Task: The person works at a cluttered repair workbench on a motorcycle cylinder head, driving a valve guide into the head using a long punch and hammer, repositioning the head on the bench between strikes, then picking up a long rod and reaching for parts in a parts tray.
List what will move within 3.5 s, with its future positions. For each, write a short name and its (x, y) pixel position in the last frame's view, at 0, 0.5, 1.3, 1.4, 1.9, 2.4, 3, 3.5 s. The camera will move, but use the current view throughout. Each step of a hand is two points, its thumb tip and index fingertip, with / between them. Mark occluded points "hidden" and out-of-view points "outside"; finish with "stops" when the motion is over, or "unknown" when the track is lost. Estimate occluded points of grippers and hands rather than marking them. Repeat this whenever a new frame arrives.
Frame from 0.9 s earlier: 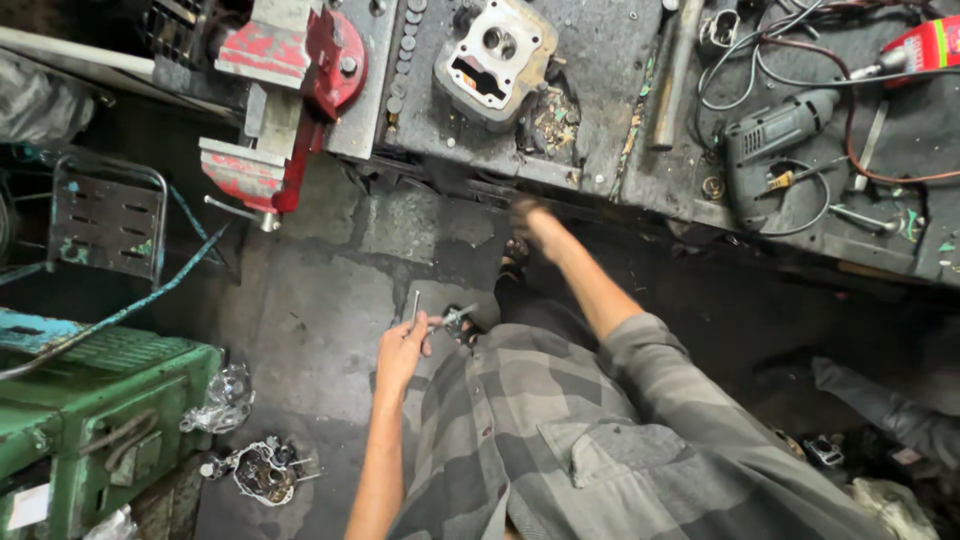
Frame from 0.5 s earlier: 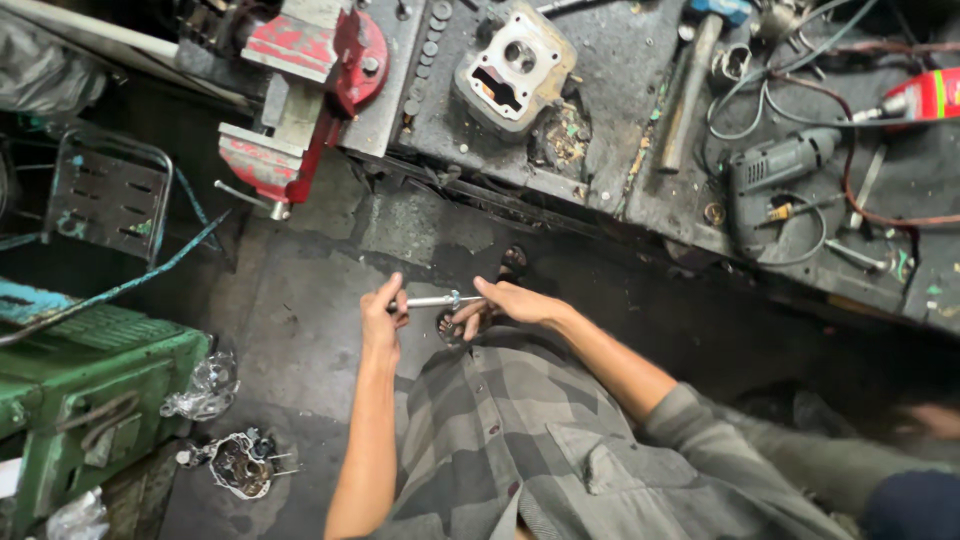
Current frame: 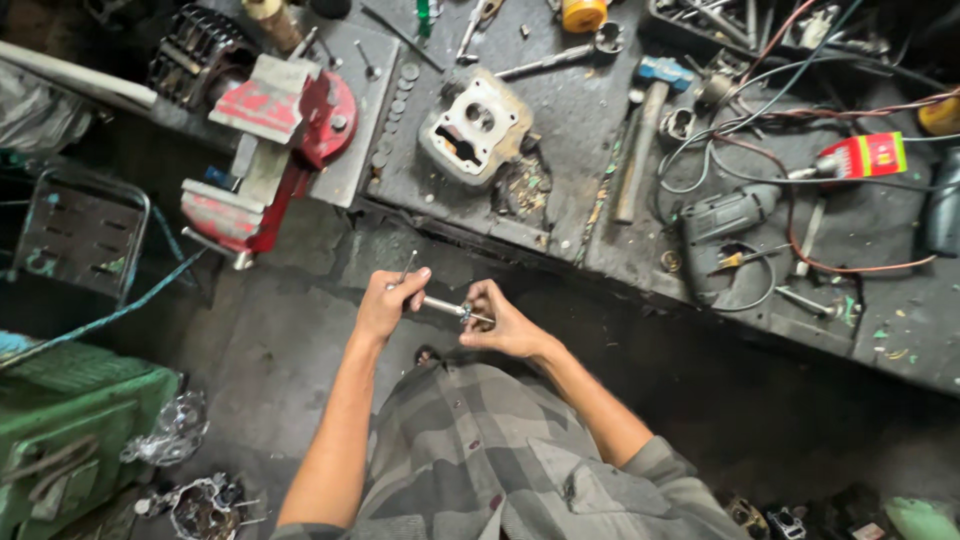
steel T-handle tool with pilot rod: (439, 305) (468, 273) (463, 214) (461, 209) (458, 207) (494, 195) (415, 116) (362, 200)
small round metal cutter head: (466, 312) (493, 281) (492, 230) (490, 222) (517, 221) (543, 219) hidden hidden
left hand: (424, 271)/(415, 306) (448, 235)/(437, 272) (443, 171)/(430, 208) (439, 167)/(426, 204) (442, 160)/(440, 191) (480, 152)/(465, 186) (397, 117)/(419, 93) (350, 204)/(361, 176)
right hand: (465, 330)/(464, 306) (489, 301)/(488, 275) (489, 234)/(488, 230) (487, 230)/(491, 216) (491, 228)/(484, 229) (526, 225)/(527, 205) (681, 60)/(678, 45) outside

